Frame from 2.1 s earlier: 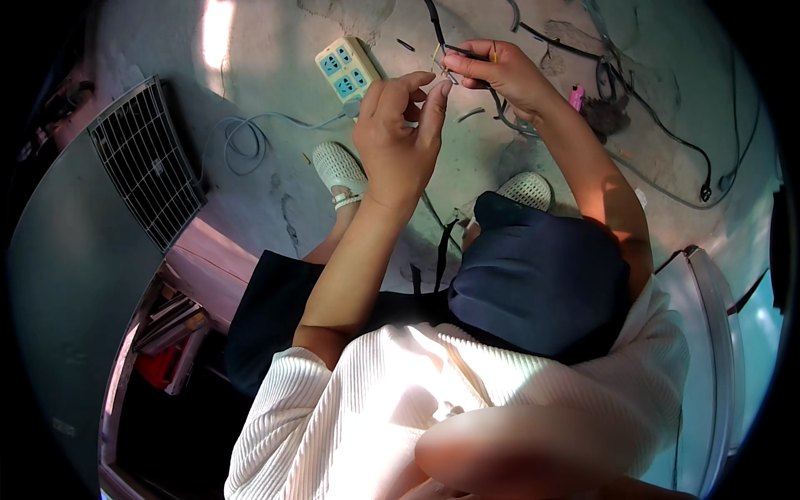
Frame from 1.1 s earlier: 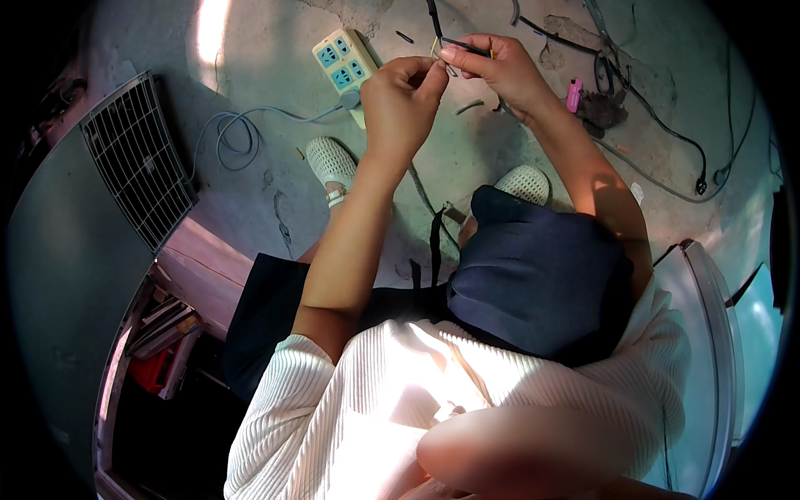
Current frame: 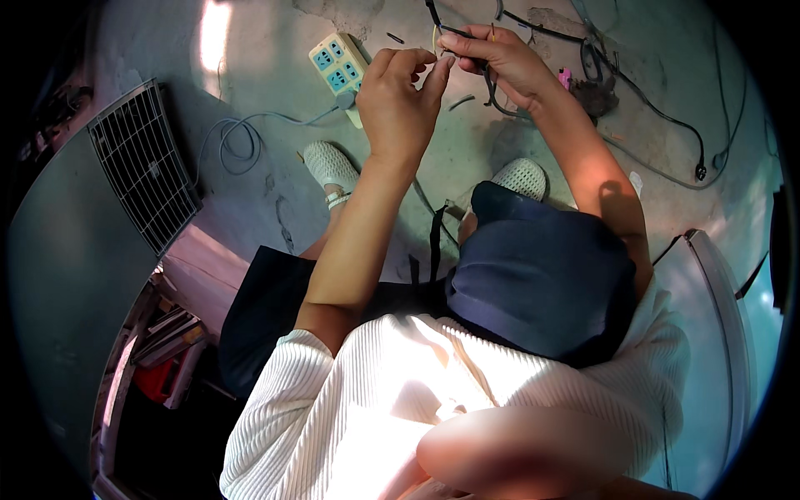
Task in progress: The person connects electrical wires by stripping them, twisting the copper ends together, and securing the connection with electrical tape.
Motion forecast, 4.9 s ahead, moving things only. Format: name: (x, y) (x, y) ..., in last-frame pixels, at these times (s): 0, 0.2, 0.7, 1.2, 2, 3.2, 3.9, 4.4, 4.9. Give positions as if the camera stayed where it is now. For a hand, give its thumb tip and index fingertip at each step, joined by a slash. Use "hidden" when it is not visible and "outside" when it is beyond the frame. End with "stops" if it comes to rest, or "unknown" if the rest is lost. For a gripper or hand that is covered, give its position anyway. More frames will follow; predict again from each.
black power cord: (434, 12) (432, 12) (435, 15) (443, 17) (446, 17) (450, 19) (475, 11) (520, 39) (512, 42)
gray power cord with colored wire ends: (629, 154) (627, 154) (624, 151) (624, 149) (622, 149) (624, 154) (636, 161) (649, 169) (652, 171)
left hand: (446, 65)/(429, 56) (445, 61)/(431, 53) (443, 65)/(438, 64) (443, 63)/(453, 69) (450, 64)/(447, 59) (452, 67)/(448, 63) (481, 55)/(470, 30) (501, 53)/(507, 36) (495, 65)/(498, 50)
right hand: (446, 39)/(439, 44) (444, 40)/(439, 46) (446, 47)/(441, 50) (458, 47)/(448, 52) (459, 43)/(449, 45) (463, 49)/(457, 51) (498, 50)/(492, 52) (516, 54)/(505, 53) (510, 62)/(506, 53)

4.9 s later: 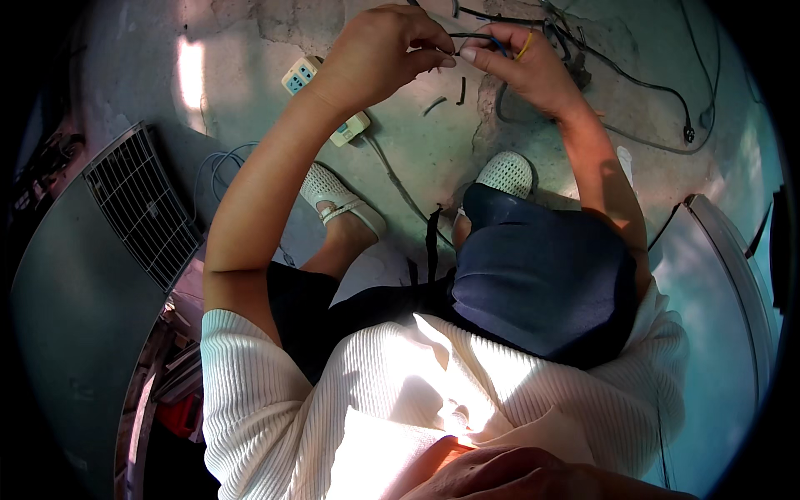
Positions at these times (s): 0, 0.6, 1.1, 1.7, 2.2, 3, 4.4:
left hand: (450, 61)/(451, 46) (440, 59)/(441, 51) (449, 58)/(456, 39) (447, 48)/(460, 40) (446, 50)/(457, 47) (443, 44)/(450, 44) (447, 55)/(451, 54)
right hand: (466, 56)/(463, 47) (463, 65)/(465, 58) (476, 57)/(474, 50) (482, 61)/(477, 50) (481, 58)/(478, 59) (479, 59)/(469, 46) (479, 67)/(474, 61)

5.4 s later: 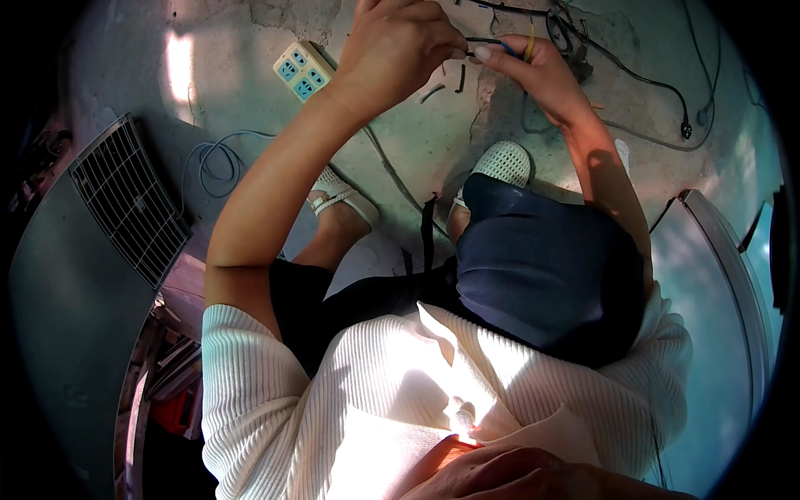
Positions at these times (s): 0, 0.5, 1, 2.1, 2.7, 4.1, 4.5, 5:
black power cord: (474, 39) (478, 29) (436, 0) (403, 16) (403, 21) (413, 23) stops
gray power cord with colored wire ends: (638, 134) (634, 133) (617, 126) (598, 133) stops
left hand: (453, 45)/(457, 44) (458, 36)/(462, 31) (427, 33)/(440, 42) (442, 66)/(453, 72) (434, 62)/(444, 69) (423, 53)/(426, 57) (421, 55)/(432, 64) (435, 70)/(449, 76)
right hand: (480, 56)/(473, 56) (487, 57)/(486, 58) (482, 57)/(482, 58) (458, 92)/(454, 96) (458, 96)/(452, 92) (457, 104)/(448, 101) stops

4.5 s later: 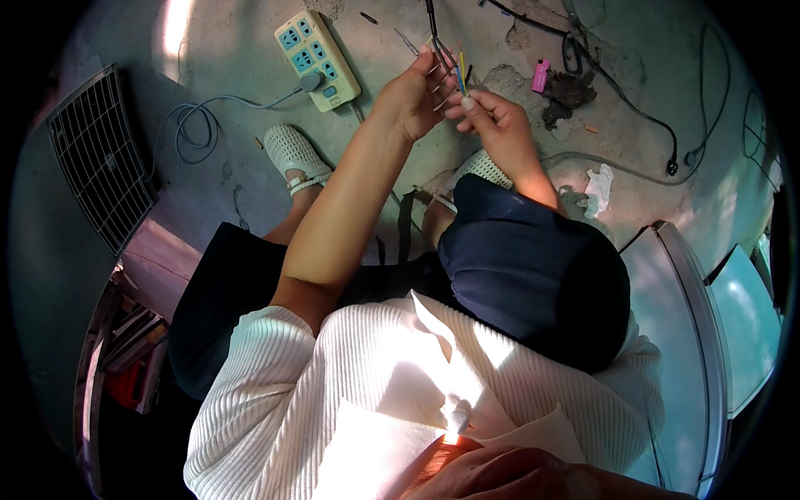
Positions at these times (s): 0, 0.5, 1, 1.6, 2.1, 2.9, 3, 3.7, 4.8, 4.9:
black power cord: (431, 15) (431, 16) (433, 17) (442, 3) (410, 4) (431, 8) (432, 8) (432, 9) outside outside
short black insulating sleeve: (469, 74) (469, 74) (469, 74) (469, 74) (469, 74) (477, 61) (478, 60) (473, 56) (475, 64) (482, 59)
left hand: (433, 47)/(442, 59) (444, 65)/(456, 74) (444, 67)/(453, 67) (427, 37)/(426, 35) (401, 42)/(404, 44) (452, 55)/(452, 50) (456, 56)/(456, 51) (462, 53)/(464, 51) (458, 48)/(421, 19) (472, 58)/(459, 43)
right hand: (463, 99)/(451, 97) (463, 101)/(451, 98) (463, 101)/(450, 99) (473, 93)/(457, 91) (482, 87)/(480, 81) (490, 49)/(480, 39) (490, 48)/(482, 37) (484, 43)/(481, 35) (493, 58)/(484, 43) (493, 62)/(485, 48)

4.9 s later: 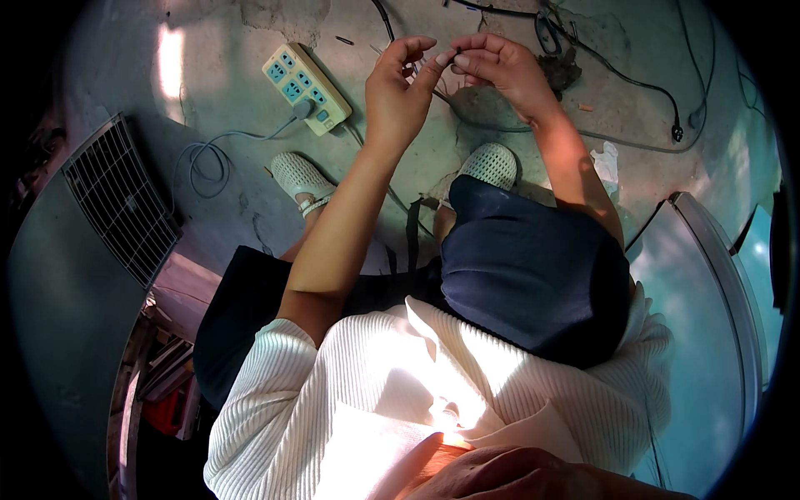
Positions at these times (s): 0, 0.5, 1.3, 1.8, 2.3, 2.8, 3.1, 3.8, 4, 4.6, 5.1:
black power cord: (382, 14) (382, 14) (382, 14) (382, 14) (382, 14) (382, 14) (382, 14) (382, 14) outside hidden hidden
gray power cord with colored wire ends: (595, 135) (595, 135) (595, 135) (595, 135) (595, 135) (595, 135) (595, 135) (595, 135) (569, 132) (671, 160) (692, 183)
short black insulating sleeve: (450, 59) (449, 60) (434, 67) (469, 38) (636, 16) hidden hidden hidden hidden outside outside
left hand: (442, 60)/(428, 48) (440, 64)/(441, 64) (429, 75)/(419, 67) (449, 38)/(443, 24) outside unknown
right hand: (463, 59)/(454, 47) (462, 62)/(455, 51) (442, 76)/(436, 71) (472, 49)/(461, 41) (644, 52)/(633, 22) unknown

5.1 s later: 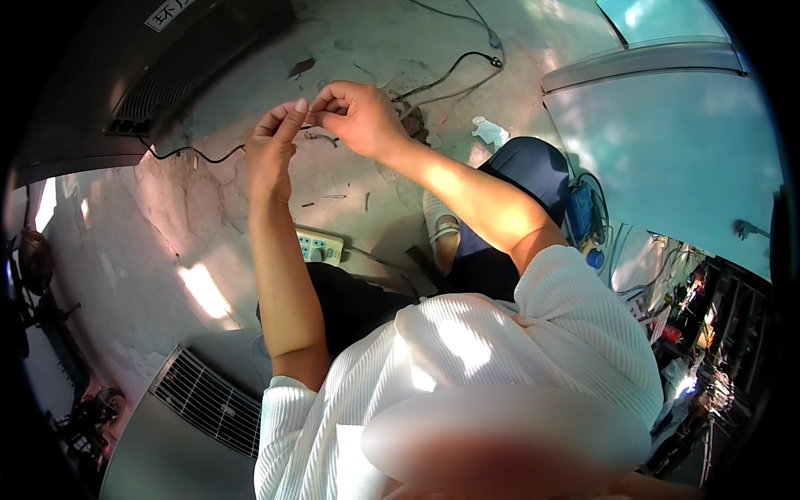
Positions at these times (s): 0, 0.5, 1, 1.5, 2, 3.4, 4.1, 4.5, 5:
black power cord: (206, 157) (210, 155) (209, 156) (204, 169) (207, 169) (210, 167) (200, 181) stops
short black insulating sleeve: (306, 112) (299, 110) (299, 104) (296, 90) (297, 94) (308, 97) (268, 98) (258, 95) (266, 93)
left hand: (303, 104)/(300, 111) (285, 102)/(287, 106) (286, 100)/(290, 100) (277, 96)/(291, 92) (301, 99)/(298, 105) (300, 105)/(311, 102) (268, 109)/(263, 93) (268, 104)/(280, 99) (274, 104)/(284, 97)

